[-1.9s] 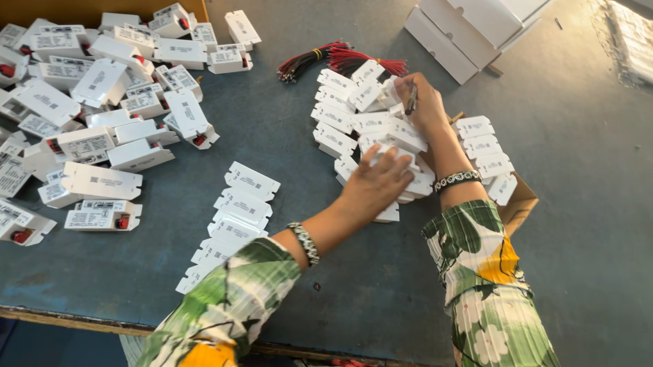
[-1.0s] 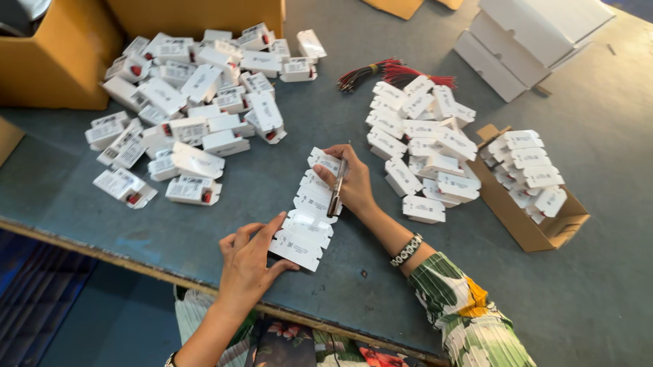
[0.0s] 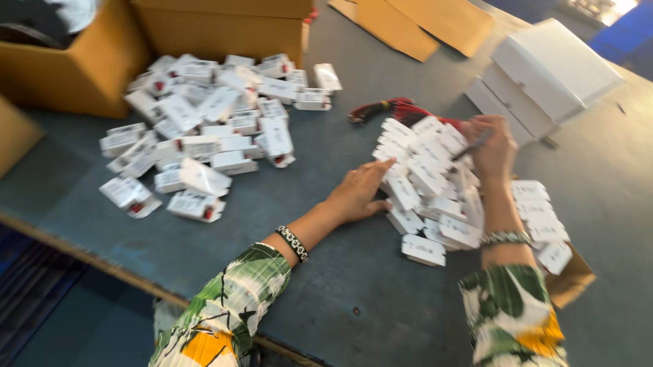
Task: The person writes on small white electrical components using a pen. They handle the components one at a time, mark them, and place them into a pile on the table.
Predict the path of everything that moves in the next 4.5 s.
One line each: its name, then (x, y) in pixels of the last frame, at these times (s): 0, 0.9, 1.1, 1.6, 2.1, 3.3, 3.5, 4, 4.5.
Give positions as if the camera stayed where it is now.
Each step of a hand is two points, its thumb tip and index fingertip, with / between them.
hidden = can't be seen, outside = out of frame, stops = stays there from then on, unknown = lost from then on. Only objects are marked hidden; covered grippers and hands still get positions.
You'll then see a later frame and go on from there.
black pen: (470, 148) (348, 263) (344, 259) (368, 283) (356, 277) (414, 301) (399, 285) (381, 288) (398, 292)
small white component: (328, 76) (329, 77) (328, 77) (344, 167) (344, 240) (370, 259) (372, 260) (367, 269) (336, 280)
small white component: (312, 100) (312, 100) (312, 100) (306, 134) (311, 273) (311, 273) (311, 273) (325, 291) (328, 310)
small white component: hidden hidden hidden hidden (308, 114) (320, 201) stops
left hand: (406, 207)/(409, 146) (360, 99)/(356, 54) (358, 90)/(354, 60) (347, 195)/(365, 164) (342, 124)/(331, 93) outside/(272, 358) (310, 298)/(319, 251) (315, 310)/(319, 274) (315, 287)/(330, 253)
right hand: (452, 101)/(474, 96) (323, 271)/(326, 258) (319, 270)/(322, 259) (344, 253)/(351, 244) (336, 250)/(350, 238) (395, 253)/(408, 247) (371, 277)/(386, 253) (362, 282)/(374, 261) (377, 266)/(389, 252)

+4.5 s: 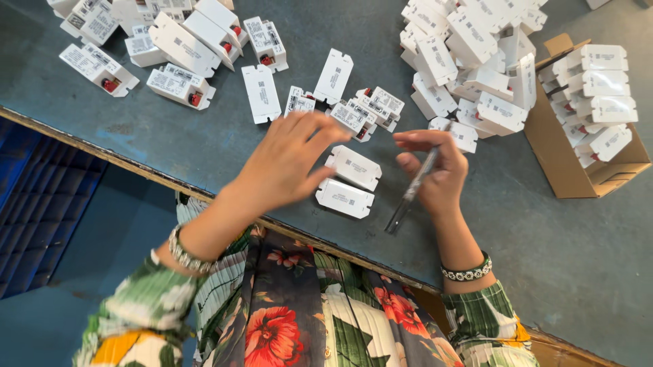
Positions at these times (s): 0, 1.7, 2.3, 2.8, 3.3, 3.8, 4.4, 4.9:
black pen: (418, 180) (444, 187) (432, 178) (430, 175) (422, 172) (414, 176) (425, 171) (420, 171)
small white component: (334, 76) (334, 76) (334, 76) (334, 76) (329, 81) (289, 111) (342, 97) (342, 97)
small white component: (299, 103) (299, 103) (301, 121) (284, 121) (283, 122) (272, 133) (328, 115) (328, 115)
small white component: (265, 43) (265, 43) (265, 43) (265, 43) (265, 43) (265, 43) (265, 43) (278, 53)
left hand: (329, 176)/(345, 138) outside/(356, 364) (297, 131)/(287, 96) (270, 156)/(275, 129) (334, 70)/(360, 74) (268, 164)/(299, 88) (330, 109)/(363, 37) (276, 54)/(301, 41)
right hand: (397, 154)/(412, 138) (436, 142)/(448, 135) (417, 145)/(430, 135) (415, 143)/(427, 133) (408, 140)/(419, 131) (399, 146)/(411, 135) (411, 140)/(420, 131) (405, 141)/(417, 130)

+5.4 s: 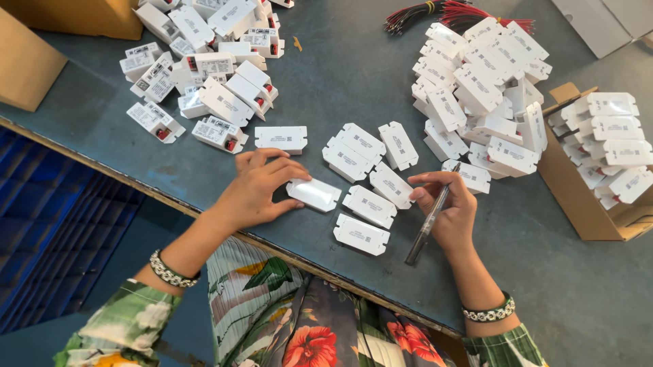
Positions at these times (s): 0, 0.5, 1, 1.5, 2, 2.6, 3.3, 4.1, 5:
black pen: (433, 215) (433, 215) (440, 217) (372, 155) (358, 152) (402, 168) (406, 218) (473, 166) (388, 238)
small white component: (392, 186) (392, 186) (392, 186) (392, 186) (392, 186) (392, 186) (387, 189) (379, 182) (379, 182)
small white component: (398, 146) (398, 146) (398, 146) hidden hidden (380, 137) (393, 170) (383, 159) (383, 159)
small white component: (361, 144) (361, 144) (361, 144) (355, 140) (336, 137) stops
small white component: (348, 159) (348, 159) (348, 159) (342, 157) (327, 163) stops
small white component: (313, 193) (325, 170) (325, 170) (324, 173) (316, 189) stops
small white component: (281, 139) (277, 147) (311, 193) (313, 192) (315, 216) (312, 212) (318, 218) (309, 211) (304, 205)
left hand: (302, 207)/(309, 178) (268, 161)/(277, 131) (297, 212)/(317, 171) (302, 208)/(305, 173) (310, 231)/(299, 201) (306, 227)/(293, 197) (337, 255)/(321, 181) (302, 222)/(284, 190) (305, 225)/(294, 216)
right hand: (415, 190)/(426, 180) (417, 187)/(427, 177) (429, 180)/(437, 173) (362, 142)/(372, 123) (339, 152)/(342, 130) (395, 150)/(398, 134) (383, 246)/(398, 159) (452, 151)/(406, 127) (325, 228)/(339, 224)

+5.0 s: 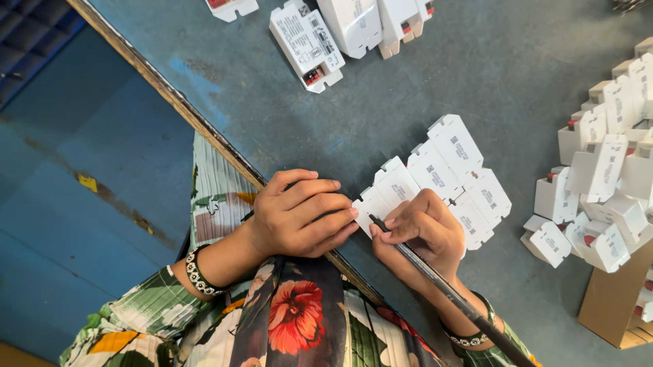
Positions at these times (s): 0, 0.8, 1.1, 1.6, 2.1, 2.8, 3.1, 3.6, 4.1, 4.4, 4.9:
black pen: (449, 291) (440, 289) (440, 289) (439, 290) (441, 289) (444, 289) (444, 290) (446, 288) (449, 287) (450, 287) (470, 272)
left hand: (354, 219)/(350, 210) (359, 221)/(353, 215) (358, 222)/(353, 215) (358, 222)/(352, 215) (358, 223)/(352, 214) (356, 223)/(352, 216) (357, 223)/(352, 215) (355, 224)/(352, 216) (356, 223)/(352, 216) (356, 224)/(351, 216) (376, 248)/(375, 180)
right hand: (372, 227)/(395, 238) (371, 231)/(396, 244) (370, 231)/(395, 243) (371, 228)/(395, 241) (372, 229)/(395, 240) (374, 228)/(397, 240) (373, 228)/(397, 240) (374, 228)/(397, 239) (377, 222)/(399, 236) (378, 225)/(399, 238) (393, 204)/(414, 216)

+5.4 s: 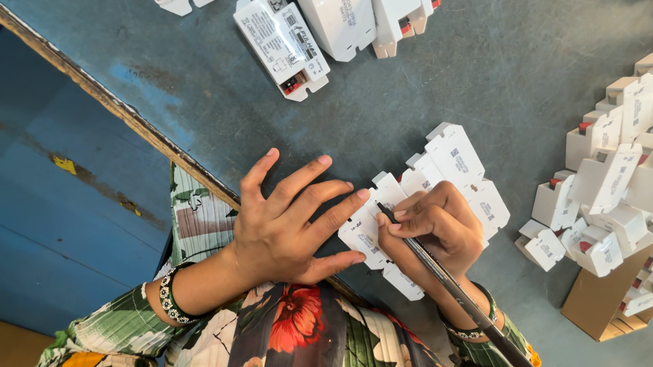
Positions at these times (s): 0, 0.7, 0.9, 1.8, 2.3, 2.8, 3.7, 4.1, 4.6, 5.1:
black pen: (456, 285) (460, 285) (461, 284) (461, 283) (465, 282) (469, 283) (510, 267) (496, 275) stops
right hand: (381, 217)/(402, 230) (383, 214)/(405, 229) (383, 214)/(406, 230) (385, 212)/(406, 228) (389, 209)/(410, 225) (390, 209)/(412, 226) (423, 196)/(449, 210) (406, 202)/(433, 216) stops

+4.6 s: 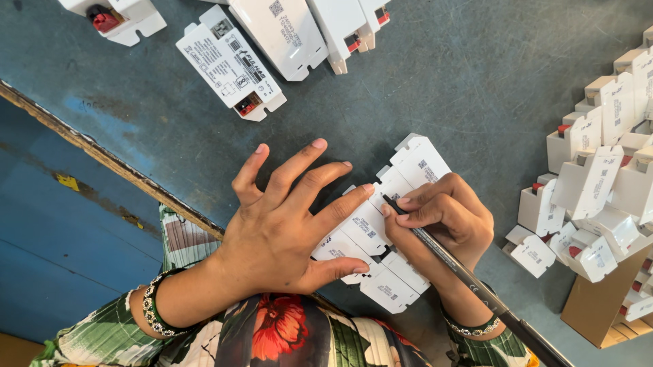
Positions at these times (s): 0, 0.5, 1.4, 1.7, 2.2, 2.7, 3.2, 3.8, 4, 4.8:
black pen: (475, 282) (477, 282) (477, 281) (477, 281) (478, 280) (478, 278) (477, 279) (513, 254) (507, 255) (503, 257)
left hand: (370, 269)/(368, 190) (370, 270)/(368, 190) (370, 271)/(367, 191) (369, 271)/(367, 192) (369, 272)/(367, 193) (369, 272)/(367, 190) (369, 272)/(367, 191) (396, 251)/(392, 157) (397, 252)/(389, 159) (394, 251)/(388, 160)
right hand: (385, 211)/(411, 222) (390, 210)/(414, 222) (392, 208)/(417, 222) (391, 210)/(416, 223) (392, 207)/(417, 222) (394, 204)/(417, 220) (395, 206)/(418, 221) (412, 183)/(439, 197) (408, 184)/(435, 198) (405, 185)/(431, 197)

